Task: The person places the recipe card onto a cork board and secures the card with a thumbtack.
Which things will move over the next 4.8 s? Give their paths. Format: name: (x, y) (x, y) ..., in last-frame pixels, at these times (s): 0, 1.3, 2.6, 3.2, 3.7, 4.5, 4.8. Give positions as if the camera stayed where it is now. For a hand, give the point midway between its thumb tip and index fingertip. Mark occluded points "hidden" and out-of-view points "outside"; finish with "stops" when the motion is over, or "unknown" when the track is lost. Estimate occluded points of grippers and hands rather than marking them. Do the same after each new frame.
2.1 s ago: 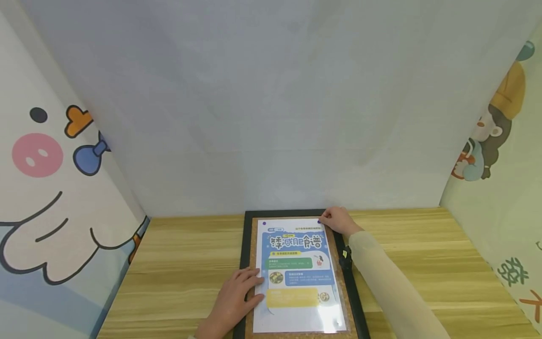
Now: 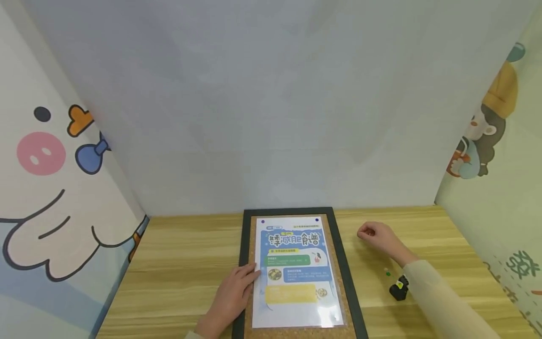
pink thumbtack: (385, 264) (385, 264) (384, 265) (383, 261) (371, 261) (332, 274) (317, 280)
right hand: (349, 230) (375, 259) (374, 258) (373, 253) (362, 253) (326, 266) (311, 273)

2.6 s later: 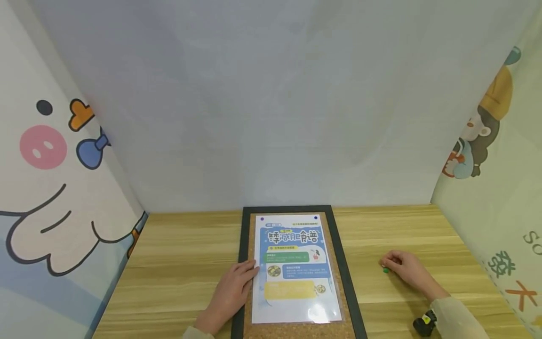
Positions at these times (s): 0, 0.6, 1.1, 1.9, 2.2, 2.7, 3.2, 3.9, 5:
pink thumbtack: (381, 263) (380, 258) (369, 258) (331, 270) (316, 277) (289, 291) (271, 309) (263, 314) (259, 314)
right hand: (371, 255) (370, 251) (360, 250) (325, 263) (310, 270) (285, 282) (266, 298) (258, 302) (254, 304)

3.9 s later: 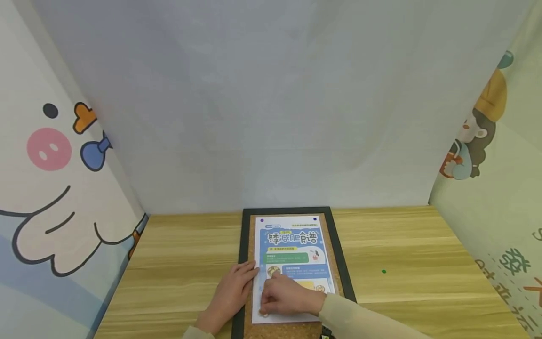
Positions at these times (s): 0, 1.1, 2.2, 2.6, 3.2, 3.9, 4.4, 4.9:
right hand: (258, 302) (254, 304) (255, 305) (255, 303) (264, 294) (301, 268) (328, 261) (350, 257)

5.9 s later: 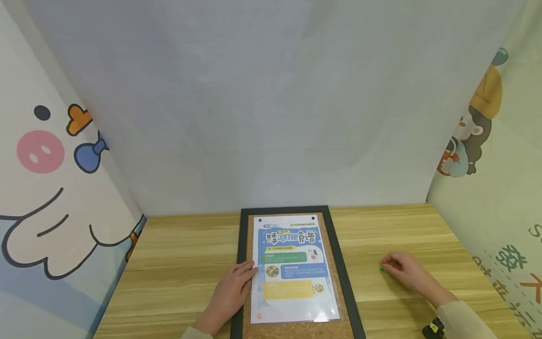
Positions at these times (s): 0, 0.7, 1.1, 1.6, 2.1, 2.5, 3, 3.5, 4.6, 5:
green thumbtack: (382, 269) (381, 268) (381, 269) (383, 269) (383, 269) (380, 273) (369, 275) (357, 280) (336, 303) (334, 311)
right hand: (372, 259) (370, 261) (371, 261) (373, 262) (373, 262) (369, 264) (360, 268) (350, 273) (330, 295) (326, 301)

